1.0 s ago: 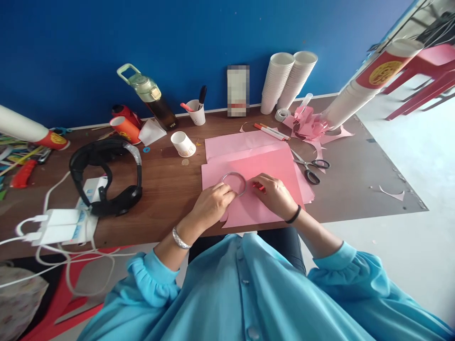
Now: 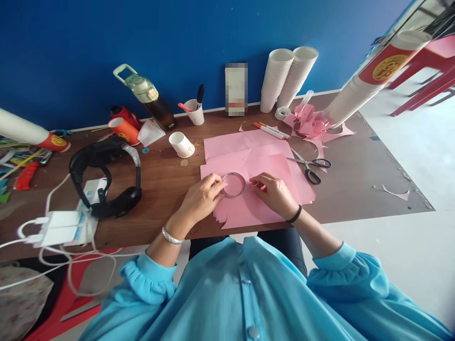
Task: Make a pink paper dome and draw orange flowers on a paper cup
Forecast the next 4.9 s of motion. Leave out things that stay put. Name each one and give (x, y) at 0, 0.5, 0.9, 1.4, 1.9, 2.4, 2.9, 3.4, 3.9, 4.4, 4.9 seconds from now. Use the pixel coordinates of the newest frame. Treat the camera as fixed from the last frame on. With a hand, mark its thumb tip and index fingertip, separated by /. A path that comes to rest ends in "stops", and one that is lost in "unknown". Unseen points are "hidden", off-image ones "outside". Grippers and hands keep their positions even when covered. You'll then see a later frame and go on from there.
thin tape roll: (233, 185) (235, 184) (231, 182) (229, 183) (227, 178) (176, 172) (169, 173) stops
white glue stick: (305, 100) (305, 100) (305, 100) (305, 100) (305, 100) (305, 100) (305, 100) (305, 100) (305, 100) (305, 100) (279, 126)
pink paper circle: (234, 187) (234, 187) (234, 187) (234, 187) (234, 187) (234, 187) (232, 183) (256, 156) (243, 155) (250, 158) (246, 158)
left hand: (223, 192)/(227, 187) (227, 193)/(230, 196) (222, 191)/(226, 196) (220, 193)/(223, 195) (222, 189)/(223, 191) (183, 180)/(182, 181) (224, 188)/(223, 173) (250, 164)/(241, 145) (238, 155)/(230, 142) (237, 163)/(242, 155) (239, 165)/(244, 159)
right hand: (255, 186)/(250, 185) (255, 186)/(249, 184) (255, 185)/(250, 184) (255, 186)/(250, 185) (255, 186)/(250, 185) (254, 186)/(249, 185) (254, 191)/(248, 188) (245, 165)/(248, 165) (240, 177)/(238, 152) (296, 113)/(292, 113) (299, 87)/(303, 83)

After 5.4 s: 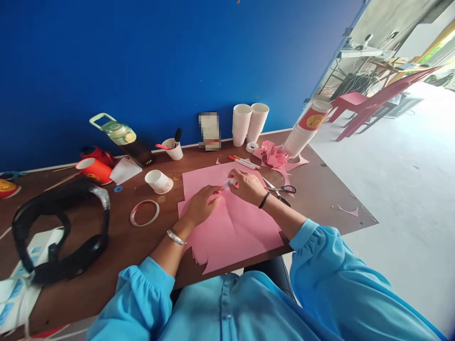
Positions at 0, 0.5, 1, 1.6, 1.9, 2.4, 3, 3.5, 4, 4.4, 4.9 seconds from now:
white glue stick: (230, 182) (230, 184) (220, 194) (221, 197) (222, 193) (221, 196) (223, 191) (240, 165) (216, 193) stops
pink paper circle: (225, 198) (217, 205) stops
left hand: (217, 197)/(223, 190) (216, 192)/(214, 181) (220, 194)/(218, 192) (217, 191)/(212, 203) (221, 197)/(219, 193) (213, 188)/(208, 205) (211, 187)/(207, 203) (196, 179)/(199, 184) (219, 193)/(214, 194) stops
right hand: (232, 185)/(228, 179) (225, 187)/(223, 184) (219, 200)/(215, 197) (220, 201)/(219, 195) (222, 198)/(218, 192) (220, 202)/(217, 194) (223, 192)/(218, 190) (247, 169)/(241, 166) (225, 190)/(227, 196) (226, 187)/(225, 204) (226, 191)/(227, 199)

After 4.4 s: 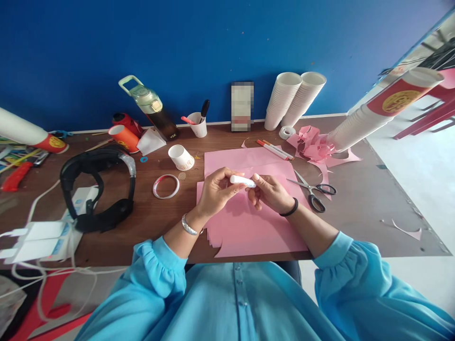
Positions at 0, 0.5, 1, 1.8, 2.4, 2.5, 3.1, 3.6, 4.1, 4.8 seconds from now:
white glue stick: (243, 181) (241, 180) (241, 179) (244, 185) (240, 184) (240, 185) (243, 184) (250, 181) (241, 183) (258, 172)
left hand: (247, 184)/(242, 180) (246, 183)/(239, 180) (245, 183)/(239, 179) (232, 186)/(232, 181) stops
right hand: (253, 174)/(248, 192) (253, 179)/(252, 187) (255, 176)/(247, 188) (241, 187)/(241, 185) (236, 188)/(235, 186) (237, 188)/(235, 187) (241, 187)/(240, 188) (248, 183)/(246, 182) (238, 186)/(236, 186) (257, 174)/(255, 174)

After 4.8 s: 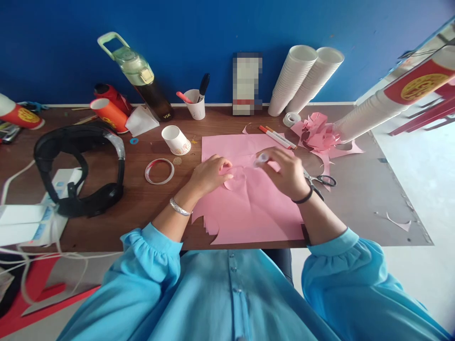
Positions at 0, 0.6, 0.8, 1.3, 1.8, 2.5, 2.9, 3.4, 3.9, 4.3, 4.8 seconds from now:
white glue stick: (261, 159) (255, 155) (243, 164) (244, 163) (241, 163) (254, 154) (247, 159) (246, 164) (280, 141) (287, 143) (289, 143)
left hand: (230, 175)/(229, 169) (236, 166)/(233, 157) (245, 170)/(239, 166) (243, 169)/(236, 166) (241, 168)/(232, 168) (227, 157)/(230, 155) (229, 152)/(239, 150) (231, 156)/(240, 149) (241, 169)/(237, 149) (234, 184)/(237, 163) (231, 184)/(233, 166)
right hand: (259, 161)/(257, 161) (261, 158)/(258, 156) (252, 166)/(247, 162) (254, 167)/(248, 160) (254, 165)/(248, 165) (262, 157)/(258, 154) (250, 167)/(248, 161) (247, 171)/(245, 169) (278, 146)/(277, 143) (290, 149)/(288, 142) (245, 184)/(248, 175)

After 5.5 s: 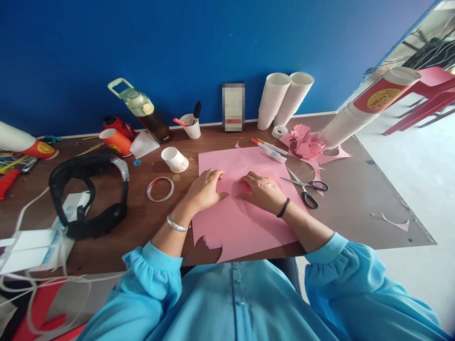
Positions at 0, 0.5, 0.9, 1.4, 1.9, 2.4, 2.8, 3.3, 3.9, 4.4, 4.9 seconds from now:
pink paper circle: (230, 186) (230, 187) (228, 176) (231, 182) (234, 184) (234, 189) (235, 190) (237, 191) (238, 191) (236, 180) (239, 178)
left hand: (226, 194)/(226, 176) (225, 193)/(221, 186) (230, 180)/(224, 172) (229, 175)/(225, 182) (232, 184)/(229, 189) (234, 185)/(233, 192) (236, 187)/(235, 193) (235, 192)/(234, 197) (237, 187)/(231, 197) (227, 175)/(227, 184) (230, 179)/(234, 184)
right hand: (239, 196)/(241, 183) (239, 196)/(240, 183) (237, 189)/(239, 181) (240, 183)/(243, 185) (238, 183)/(244, 188) (238, 183)/(243, 187) (239, 182)/(243, 186) (238, 182)/(243, 186) (240, 178)/(238, 182) (242, 184)/(242, 184) (243, 181)/(245, 184)

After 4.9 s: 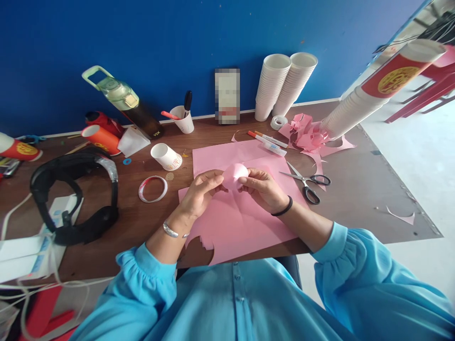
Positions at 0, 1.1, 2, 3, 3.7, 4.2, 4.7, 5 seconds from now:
pink paper circle: (235, 176) (232, 183) (231, 183) (231, 183) (233, 190) stops
left hand: (224, 177)/(229, 183) (233, 186)/(229, 190) (228, 179)/(225, 183) (228, 183)/(227, 186) (231, 189)/(229, 193) (233, 188)/(229, 195) (234, 185)/(233, 193) (231, 178)/(229, 194)
right hand: (239, 179)/(241, 182) (237, 184)/(238, 188) (239, 183)/(239, 182) (238, 180)/(239, 184) (232, 186)/(235, 187) (233, 188)/(237, 188) stops

